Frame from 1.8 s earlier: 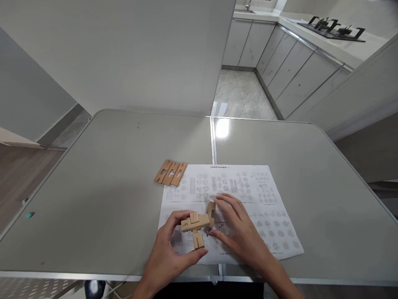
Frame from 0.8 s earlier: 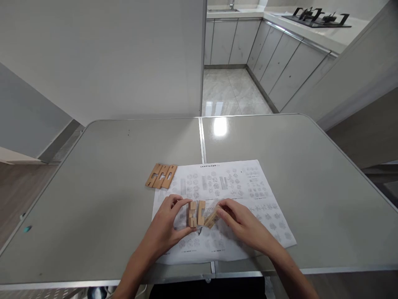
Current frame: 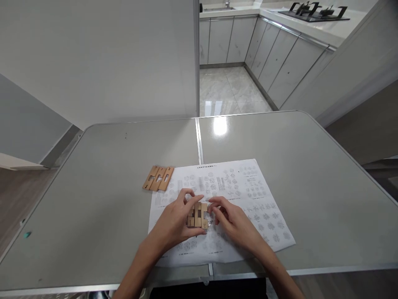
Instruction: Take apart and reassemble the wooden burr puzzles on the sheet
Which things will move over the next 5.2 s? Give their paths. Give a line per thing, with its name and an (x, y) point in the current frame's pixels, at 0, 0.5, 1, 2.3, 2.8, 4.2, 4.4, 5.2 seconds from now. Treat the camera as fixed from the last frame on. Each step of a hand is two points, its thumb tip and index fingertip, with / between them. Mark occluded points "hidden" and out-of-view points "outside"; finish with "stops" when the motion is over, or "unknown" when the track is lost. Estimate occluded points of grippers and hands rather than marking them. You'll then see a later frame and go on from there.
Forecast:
light wooden notched bar: (192, 216) (171, 218) (142, 214) (148, 214) stops
light wooden notched crossbar: (198, 215) (177, 217) (146, 209) (152, 208) stops
light wooden bar marked Z: (205, 216) (183, 214) (151, 205) (156, 203) stops
brown slotted wooden slat: (150, 178) (150, 178) (150, 178) (150, 178) (150, 178) (155, 176) (166, 177) (198, 203)
brown wooden slat with side notch: (159, 179) (159, 179) (159, 179) (159, 179) (159, 179) (163, 178) (173, 178) (205, 207)
brown slotted wooden slat: (166, 179) (166, 179) (166, 179) (166, 179) (166, 179) (169, 179) (179, 182) (211, 215)
left hand: (203, 230)/(204, 198) (184, 224)/(180, 204) (161, 206)/(145, 199) (135, 213)/(139, 211) (138, 211)/(140, 209) (172, 184)/(160, 174) (182, 188)/(170, 174) (197, 209)/(196, 196)
right hand: (214, 208)/(208, 205) (217, 213)/(211, 213) (216, 216)/(210, 217) (254, 245)/(249, 238) (253, 245)/(248, 238) (250, 244)/(245, 240) (250, 244)/(245, 240) (236, 232)/(230, 222)

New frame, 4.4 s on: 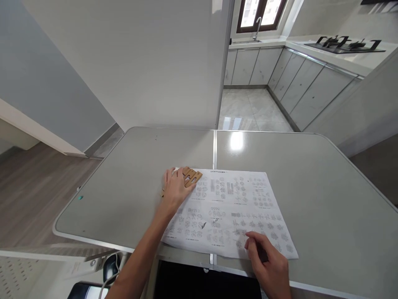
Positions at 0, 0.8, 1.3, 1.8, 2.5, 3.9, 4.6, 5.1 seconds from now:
brown slotted wooden slat: (185, 172) (209, 196) (214, 208) stops
brown wooden slat with side notch: (190, 175) (214, 204) (214, 207) (198, 211) (201, 223) (217, 233) (215, 250) (216, 258)
brown slotted wooden slat: (194, 179) (218, 211) (220, 220) (222, 210) (206, 215) (212, 227) (206, 248) (205, 259)
left hand: (196, 184)/(188, 171) (207, 202)/(207, 192) (204, 205)/(202, 204) (193, 215)/(195, 222) (195, 229)/(198, 240) (214, 236)/(217, 248) (207, 266)/(210, 278) (207, 276)/(211, 286)
right hand: (250, 241)/(247, 239) (239, 227)/(234, 219) (222, 220)/(224, 216) (224, 217)/(221, 219) (210, 229)/(200, 210) (224, 245)/(212, 224) (215, 270)/(204, 250) (216, 281)/(201, 258)

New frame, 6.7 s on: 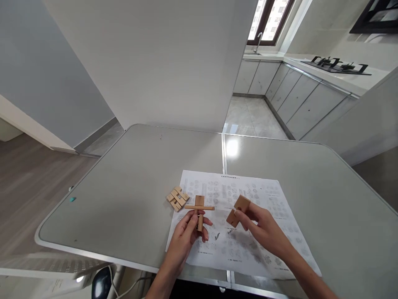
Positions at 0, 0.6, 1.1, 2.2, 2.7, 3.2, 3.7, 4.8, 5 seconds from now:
brown slotted wooden slat: (238, 211) (220, 210) (211, 211) (218, 214) (210, 218) (234, 207) (285, 185) (294, 189) (294, 189)
brown wooden slat with side notch: (200, 212) (200, 212) (199, 210) (220, 215) (214, 218) (233, 206) (284, 186) (293, 188) (293, 188)
brown slotted wooden slat: (200, 208) (198, 208) (196, 208) (218, 215) (211, 221) (232, 210) (284, 187) (293, 189) (293, 189)
left hand: (199, 214)/(205, 215) (198, 215)/(204, 217) (199, 213)/(204, 218) (214, 225)/(217, 219) (206, 229)/(202, 226) (207, 226)/(205, 235) (214, 230)/(210, 239) (206, 225)/(202, 227) (190, 206)/(176, 192)
right hand: (235, 210)/(239, 221) (229, 201)/(223, 206) (220, 205)/(215, 206) (227, 221)/(226, 224) (220, 229)/(222, 235) (242, 216)/(238, 220) (287, 193)/(285, 195) (290, 223)/(287, 217) (274, 239)/(268, 231)

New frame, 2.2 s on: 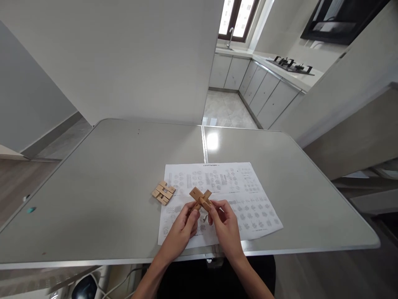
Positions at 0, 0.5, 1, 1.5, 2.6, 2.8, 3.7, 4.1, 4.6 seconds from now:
light wooden notched bar: (160, 197) (160, 197) (160, 197) (160, 197) (160, 197) (160, 197) (181, 195) (213, 211) (210, 213)
light wooden notched crossbar: (164, 193) (164, 193) (164, 193) (164, 193) (164, 193) (164, 193) (186, 192) (219, 209) (218, 211)
light wooden bar marked Z: (167, 189) (167, 189) (167, 189) (167, 189) (167, 189) (167, 189) (188, 189) (221, 208) (216, 208)
brown slotted wooden slat: (201, 199) (194, 204) (215, 191) (255, 168) (262, 170) stops
brown wooden slat with side notch: (202, 200) (197, 204) (214, 191) (254, 169) (261, 170) stops
brown slotted wooden slat: (201, 200) (194, 207) (213, 194) (254, 169) (261, 170) stops
left hand: (198, 209)/(200, 205) (191, 214)/(187, 214) (191, 211)/(190, 221) (198, 214)/(195, 224) (190, 211)/(187, 214) (174, 198)/(159, 186) (195, 195)/(182, 180) (225, 219)/(224, 196) (216, 225)/(215, 200)
right hand: (209, 204)/(208, 207) (203, 211)/(205, 217) (222, 197)/(218, 202) (257, 174)/(255, 176) (259, 197)/(257, 194) (248, 212)/(243, 208) (244, 213)/(238, 213) (245, 212)/(239, 213) (236, 222)/(229, 212)

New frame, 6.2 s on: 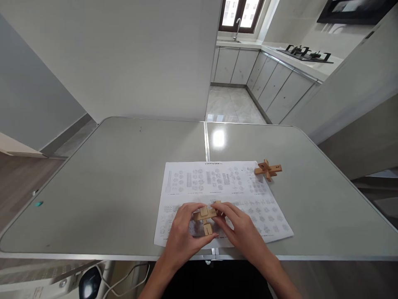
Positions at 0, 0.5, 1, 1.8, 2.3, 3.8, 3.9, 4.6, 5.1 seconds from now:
light wooden notched bar: (207, 224) (204, 218) (205, 219) (209, 224) (207, 220) (206, 225) (206, 225) (205, 228) (209, 233)
light wooden bar marked Z: (218, 208) (220, 210) (220, 214) (223, 206) (229, 215) (211, 219) (210, 219) (209, 220) (212, 223)
left hand: (214, 232)/(205, 207) (212, 225)/(201, 203) (214, 226)/(204, 202) (218, 234)/(207, 206) (214, 228)/(204, 203) (218, 237)/(205, 206) (217, 236)/(204, 206) (214, 239)/(204, 208) (220, 245)/(210, 211)
right hand: (217, 217)/(210, 208) (221, 218)/(221, 213) (227, 217)/(222, 216) (226, 213)/(223, 208) (242, 217)/(231, 209) (220, 223)/(216, 217) (219, 223)/(215, 218) (217, 225)/(214, 221) (220, 230)/(213, 213)

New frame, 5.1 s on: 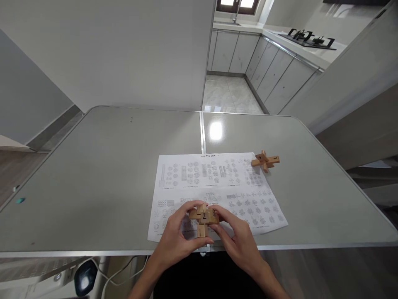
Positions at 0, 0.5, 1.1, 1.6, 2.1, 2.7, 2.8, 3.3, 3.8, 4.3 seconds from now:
light wooden notched bar: (202, 228) (200, 222) (202, 214) (200, 219) (201, 216) (199, 214) (199, 215) (231, 195) (273, 180) (265, 178)
light wooden notched crossbar: (200, 214) (197, 211) (202, 213) (200, 211) (201, 212) (201, 212) (202, 212) (228, 195) (273, 180) (266, 178)
light wooden bar marked Z: (207, 216) (205, 212) (202, 221) (197, 218) (200, 218) (199, 220) (199, 220) (231, 200) (274, 181) (266, 180)
left hand: (213, 239)/(204, 205) (210, 231)/(201, 200) (210, 229)/(209, 204) (213, 236)/(205, 201) (211, 231)/(204, 200) (205, 225)/(204, 202) (208, 227)/(204, 202) (206, 222)/(199, 196) (203, 216)/(201, 200) (203, 214)/(202, 199)
right hand: (214, 224)/(207, 207) (211, 223)/(207, 198) (203, 223)/(196, 210) (215, 213)/(209, 208) (212, 212)/(207, 211) (210, 209)/(204, 213) (210, 211)/(205, 214) (240, 197)/(237, 203) (276, 185)/(279, 188) (273, 195)/(283, 195)

